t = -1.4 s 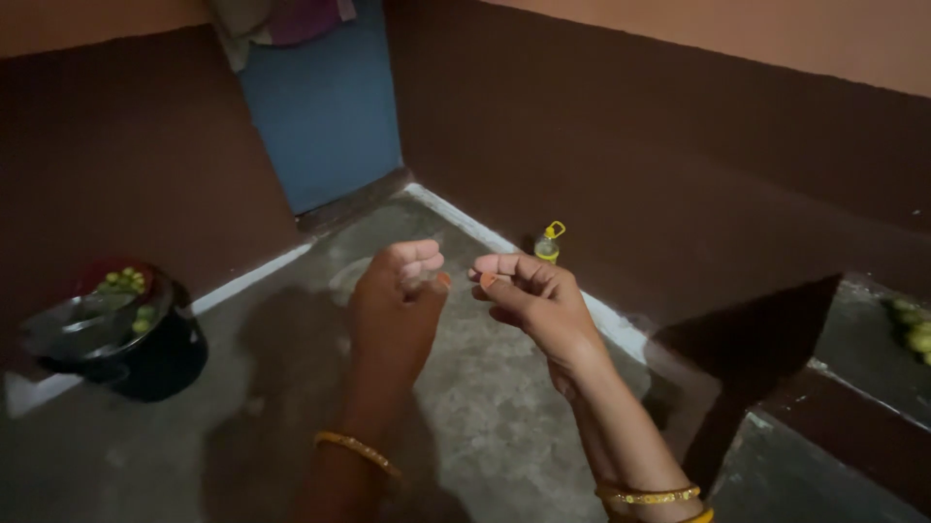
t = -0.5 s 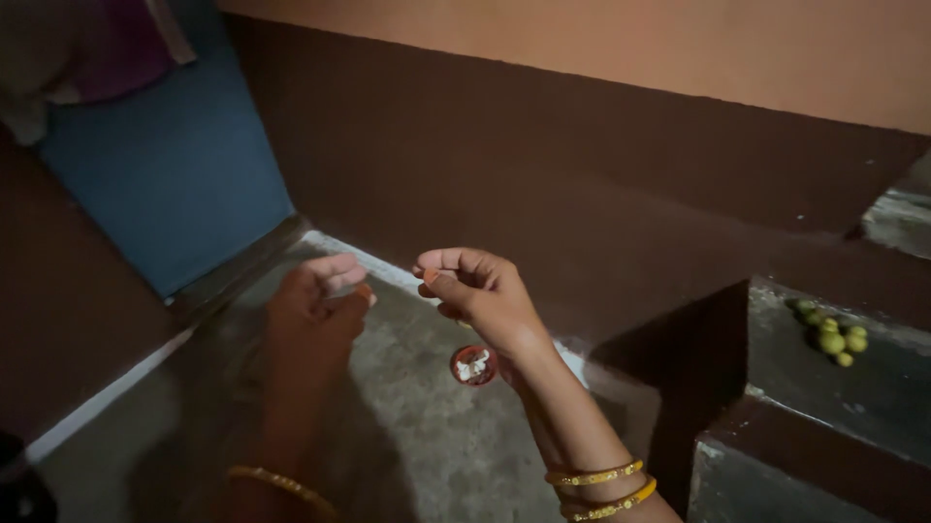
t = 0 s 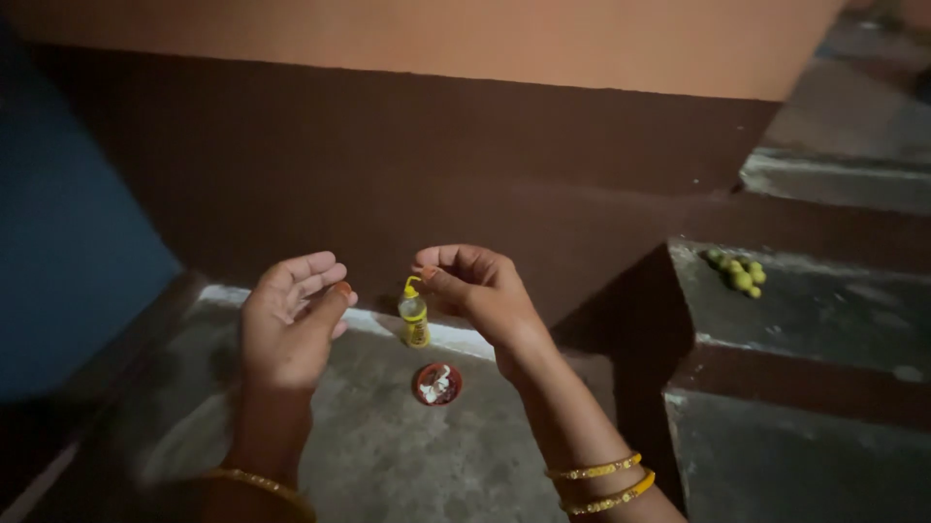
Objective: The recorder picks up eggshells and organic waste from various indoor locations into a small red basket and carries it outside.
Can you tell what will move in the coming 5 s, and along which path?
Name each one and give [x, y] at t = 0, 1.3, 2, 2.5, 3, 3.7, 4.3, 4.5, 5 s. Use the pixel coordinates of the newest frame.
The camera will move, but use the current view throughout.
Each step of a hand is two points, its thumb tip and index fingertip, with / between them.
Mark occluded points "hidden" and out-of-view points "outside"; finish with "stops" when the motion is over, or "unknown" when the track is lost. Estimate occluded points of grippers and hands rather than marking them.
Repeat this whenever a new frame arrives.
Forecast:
left hand: [341, 287]/[329, 258] [356, 186]/[358, 168] [361, 143]/[370, 131] [363, 146]/[373, 134] [378, 160]/[388, 152] [384, 180]/[394, 176] [409, 271]/[415, 270] [412, 298]/[418, 296] [426, 359]/[429, 354]
right hand: [426, 270]/[419, 267] [415, 189]/[415, 187] [390, 159]/[400, 159] [389, 161]/[399, 163] [401, 172]/[408, 172] [395, 191]/[400, 194] [420, 279]/[421, 280] [425, 305]/[427, 306] [441, 375]/[457, 375]

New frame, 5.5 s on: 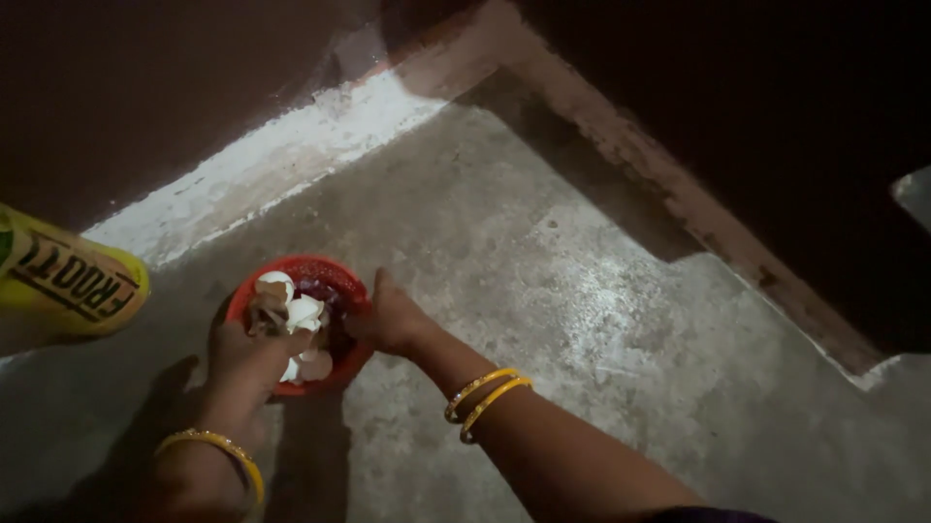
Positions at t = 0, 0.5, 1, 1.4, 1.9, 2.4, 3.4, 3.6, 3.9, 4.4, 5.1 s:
small red basket of eggshells and peels: [300, 324] [294, 334] [283, 252] hidden hidden outside outside outside outside outside hidden
left hand: [306, 334]/[283, 321] [304, 342]/[289, 330] [262, 272]/[230, 264] unknown
right hand: [346, 322]/[379, 281] [347, 315]/[357, 327] [383, 228]/[391, 225] unknown

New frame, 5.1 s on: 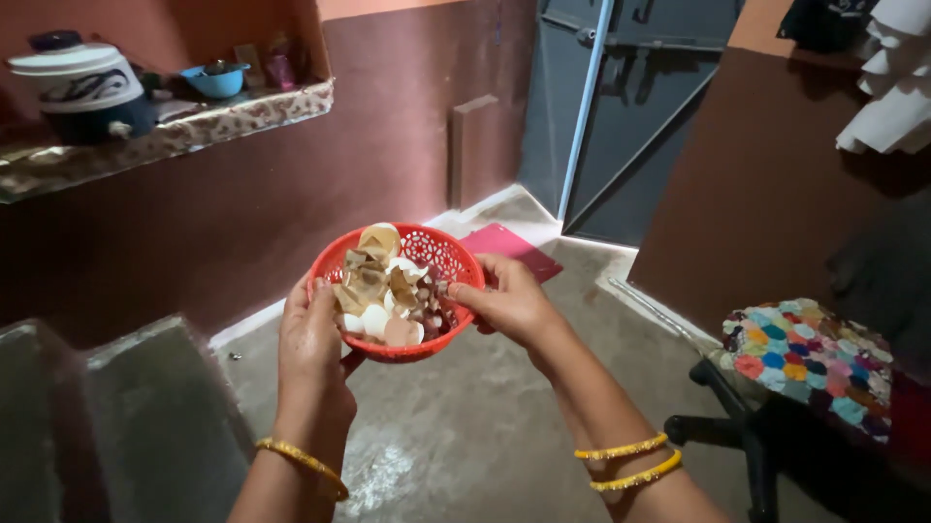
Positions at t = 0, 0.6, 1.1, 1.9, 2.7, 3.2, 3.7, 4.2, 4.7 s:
small red basket of eggshells and peels: [396, 291] [478, 191] [519, 118] [646, 47] [602, 42] [581, 32] [587, 23] stops
blue-grey metal door leaf with sliding bolt: [644, 109] [644, 109] [644, 109] [644, 109] [644, 109] [644, 109] [644, 109] [644, 109] [654, 29]
left hand: [322, 282]/[335, 267] [429, 181]/[427, 178] [483, 107]/[481, 107] [633, 38]/[623, 39] [586, 35]/[581, 36] [562, 24]/[562, 27] [570, 14]/[568, 16] stops
right hand: [447, 288]/[450, 283] [516, 184]/[513, 180] [552, 114]/[547, 111] [666, 43]/[656, 48] [622, 36]/[616, 44] [601, 25]/[598, 36] [606, 16]/[604, 27] [605, 15]/[602, 23] [601, 22]/[607, 22]

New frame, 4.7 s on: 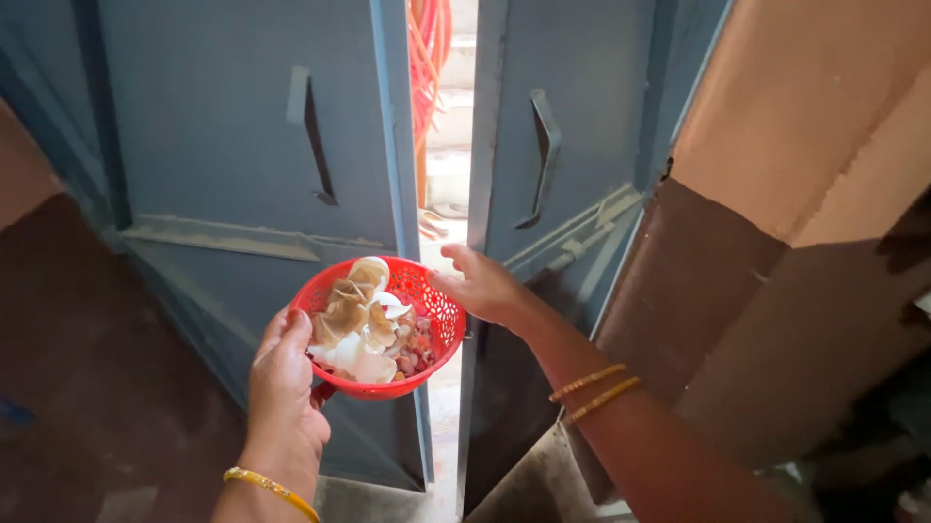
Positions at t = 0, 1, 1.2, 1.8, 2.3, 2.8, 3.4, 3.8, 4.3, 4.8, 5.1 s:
small red basket of eggshells and peels: [377, 325] [398, 331] [404, 338] [483, 338] [549, 336] [559, 305] [550, 243] [547, 238] [524, 212] [505, 193] [513, 184]
blue-grey metal door leaf with sliding bolt: [564, 232] [581, 252] [577, 257] [625, 267] [706, 271] [791, 233] stops
left hand: [298, 312]/[310, 302] [323, 299]/[339, 292] [332, 300]/[348, 291] [410, 308]/[423, 300] [480, 306]/[490, 300] [493, 279]/[501, 275] [497, 211]/[508, 213] [494, 204]/[505, 207] [474, 187]/[485, 188] [463, 172]/[471, 171] [465, 167]/[475, 168]
right hand: [430, 276]/[446, 249] [429, 299]/[496, 262] [433, 312]/[504, 272] [530, 337]/[585, 294] [631, 351]/[705, 316] [601, 266]/[602, 256] [577, 217]/[578, 209] [596, 216]/[590, 211] [554, 189]/[548, 195] [535, 174]/[527, 179] [553, 169]/[545, 177]

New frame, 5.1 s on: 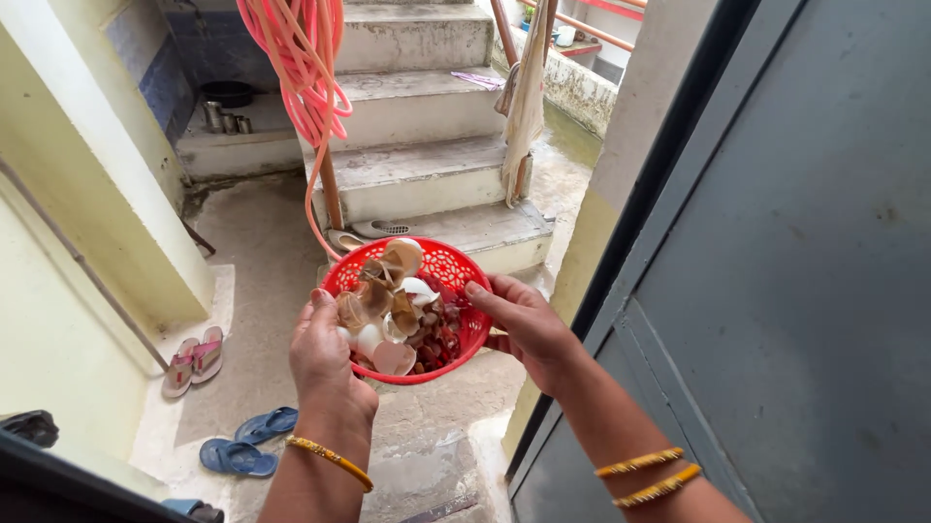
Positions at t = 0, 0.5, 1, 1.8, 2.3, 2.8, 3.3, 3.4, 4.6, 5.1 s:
small red basket of eggshells and peels: [406, 309] [386, 285] [363, 243] [338, 203] [326, 170] [291, 141] [256, 119] [253, 120] [220, 83] [195, 72]
left hand: [316, 291]/[338, 282] [303, 276]/[320, 269] [291, 236]/[310, 234] [277, 200]/[290, 198] [265, 163]/[278, 164] [238, 127]/[250, 128] [206, 104]/[218, 109] [204, 105]/[216, 109] [174, 71]/[183, 77] [150, 57]/[160, 63]
right hand: [471, 285]/[460, 286] [440, 254]/[428, 258] [409, 217]/[403, 220] [370, 178]/[366, 183] [354, 150]/[354, 154] [316, 129]/[319, 128] [279, 107]/[287, 110] [276, 106]/[285, 108] [240, 71]/[249, 74] [215, 61]/[223, 65]

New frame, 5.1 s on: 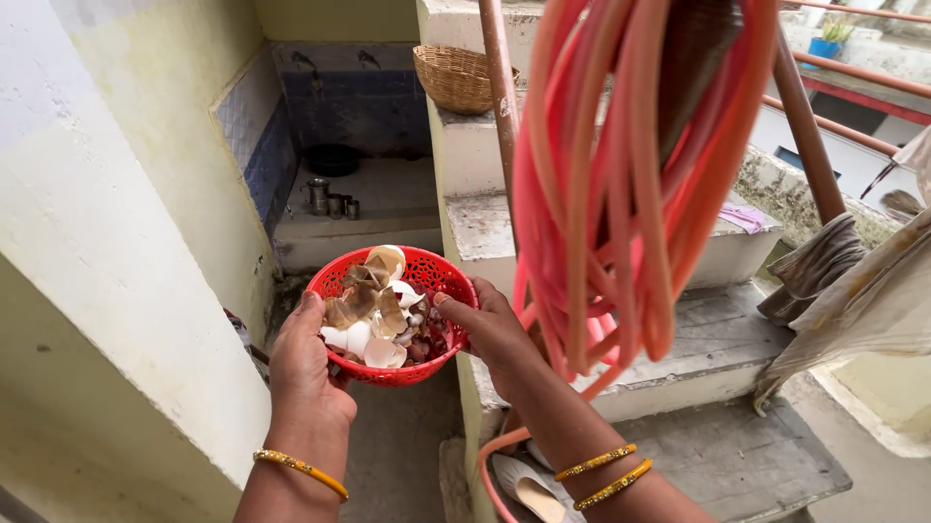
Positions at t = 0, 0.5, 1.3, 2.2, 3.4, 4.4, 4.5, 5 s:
small red basket of eggshells and peels: [391, 314] [340, 284] [328, 211] [376, 165] [451, 214] [445, 274] [447, 283] [477, 324]
left hand: [306, 295]/[322, 289] [266, 263]/[283, 261] [265, 190]/[277, 194] [331, 142]/[340, 144] [421, 189]/[434, 189] [421, 253]/[430, 253] [426, 261]/[435, 259] [456, 300]/[462, 304]
right hand: [440, 297]/[441, 283] [386, 265]/[397, 257] [365, 190]/[370, 192] [412, 151]/[410, 159] [483, 217]/[480, 220] [468, 286]/[470, 289] [470, 298]/[473, 301] [497, 345]/[501, 342]

